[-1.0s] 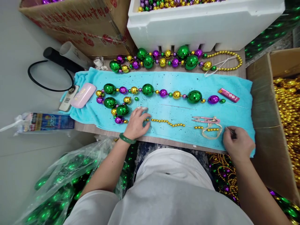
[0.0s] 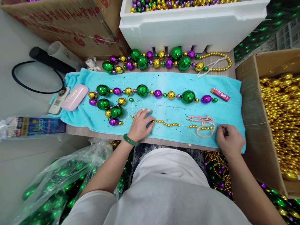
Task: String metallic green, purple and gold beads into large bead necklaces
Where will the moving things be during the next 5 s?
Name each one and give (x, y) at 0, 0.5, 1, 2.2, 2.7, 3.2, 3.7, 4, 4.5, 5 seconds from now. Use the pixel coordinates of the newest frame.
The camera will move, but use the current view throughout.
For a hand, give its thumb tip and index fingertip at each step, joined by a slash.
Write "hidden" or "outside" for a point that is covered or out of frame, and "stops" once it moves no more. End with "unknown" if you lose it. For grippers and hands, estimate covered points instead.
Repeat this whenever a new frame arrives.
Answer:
green, purple and gold bead necklace with loose thread: (142, 91) (142, 90) (142, 91) (143, 91) (144, 90) (149, 91) (153, 91) (154, 91) (157, 90) (157, 90)
short strand of small gold beads: (201, 128) (201, 128) (201, 128) (201, 128) (201, 128) (201, 128) (206, 128) (207, 128) (243, 129) (298, 130)
left hand: (154, 123)/(155, 121) (158, 124)/(160, 120) (162, 125)/(164, 120) (173, 127)/(173, 123) (177, 127)/(177, 124) (194, 129)/(194, 126) (202, 130)/(204, 127) (211, 132)/(211, 127) (218, 126)/(215, 128) (198, 113)/(194, 115)
right hand: (220, 128)/(219, 127) (219, 128)/(219, 127) (220, 128)/(219, 127) (220, 128)/(218, 127) (220, 127)/(218, 127) (221, 127)/(218, 128) (221, 127)/(218, 127) (221, 128)/(218, 127) (215, 131)/(211, 126) (296, 128)/(290, 123)

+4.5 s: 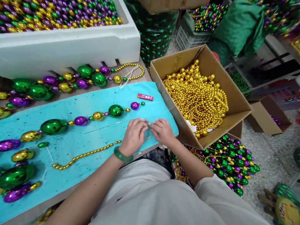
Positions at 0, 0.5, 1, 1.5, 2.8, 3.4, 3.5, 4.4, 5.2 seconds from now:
green, purple and gold bead necklace with loose thread: (54, 127) (45, 130) (44, 130) (40, 131) (44, 130) stops
pink thread snips with cord loop: (147, 124) (147, 124) (134, 125) (145, 133) stops
short strand of small gold beads: (167, 119) (189, 106) hidden hidden hidden hidden hidden hidden hidden
left hand: (146, 127)/(147, 129) (122, 126)/(122, 129) (127, 127)/(126, 129) (129, 122)/(129, 124) (137, 123)/(138, 123) (137, 124)/(138, 125) (138, 125)/(140, 126) stops
right hand: (151, 130)/(148, 127) (185, 107)/(183, 104) (140, 129)/(137, 123) (150, 135)/(149, 135) (148, 127)/(140, 132) (143, 128)/(140, 134) (144, 126)/(141, 133) stops

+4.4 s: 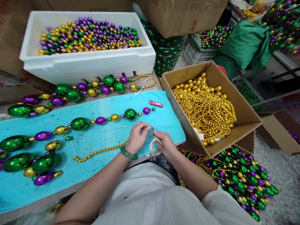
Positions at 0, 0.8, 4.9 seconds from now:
green, purple and gold bead necklace with loose thread: (80, 124) (80, 124) (62, 134)
pink thread snips with cord loop: (156, 137) (154, 136) (159, 131)
left hand: (149, 127)/(151, 129) (149, 128)/(151, 130) (111, 103)/(112, 106)

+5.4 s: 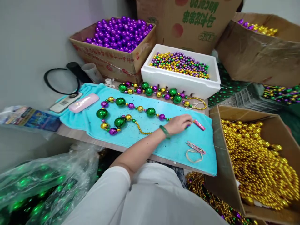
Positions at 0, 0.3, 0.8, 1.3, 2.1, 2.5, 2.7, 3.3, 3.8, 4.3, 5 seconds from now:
green, purple and gold bead necklace with loose thread: (151, 112) (151, 111) (154, 112) (149, 112) (151, 113) (153, 113) (153, 113) (151, 110) (154, 112) (155, 112) (159, 113)
left hand: (189, 123)/(190, 126) (173, 115)/(170, 116) (178, 118)/(175, 119) (181, 108)/(176, 108) (177, 110)/(173, 111) (190, 121)/(186, 121) (187, 123)/(185, 125) (179, 116)/(178, 118) (182, 109)/(179, 110) (183, 115)/(179, 115) (182, 116)/(176, 116)

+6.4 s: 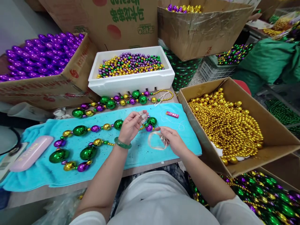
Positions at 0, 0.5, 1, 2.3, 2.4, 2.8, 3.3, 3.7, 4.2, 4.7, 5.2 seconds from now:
green, purple and gold bead necklace with loose thread: (119, 124) (120, 123) (120, 123) (100, 131) (98, 131) (110, 128) (112, 127) stops
pink thread snips with cord loop: (162, 136) (151, 126) (151, 125) (172, 133) stops
left hand: (140, 116)/(139, 118) (143, 119)/(142, 120) (144, 121)/(143, 122) (125, 121)/(125, 122) (121, 121)/(122, 121) (129, 129)/(129, 130) (133, 135)/(134, 137) (127, 133)/(128, 135) (127, 133)/(129, 133) (130, 137)/(132, 137) (127, 134)/(128, 133)
right hand: (161, 127)/(156, 130) (151, 121)/(149, 128) (151, 121)/(150, 127) (130, 128)/(131, 128) (133, 126)/(134, 126) (134, 130)/(134, 133) (136, 128)/(135, 131) (134, 126)/(135, 127) (127, 134)/(128, 135) (133, 129)/(132, 128) (125, 136)/(128, 134)

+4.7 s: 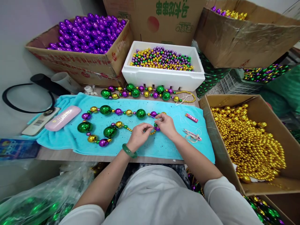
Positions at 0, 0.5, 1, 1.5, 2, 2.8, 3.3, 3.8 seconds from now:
left hand: (153, 128)/(154, 129) (151, 124)/(151, 124) (151, 124)/(152, 124) (151, 122)/(149, 120) (149, 128)/(154, 126) (157, 130)/(159, 129) (156, 126)/(154, 127) (154, 124)/(152, 127)
right hand: (155, 122)/(154, 120) (151, 126)/(153, 125) (152, 124)/(154, 124) (156, 127)/(153, 128) (158, 130)/(155, 132) (159, 131)/(159, 131) (158, 123)/(154, 123) (155, 130)/(150, 129)

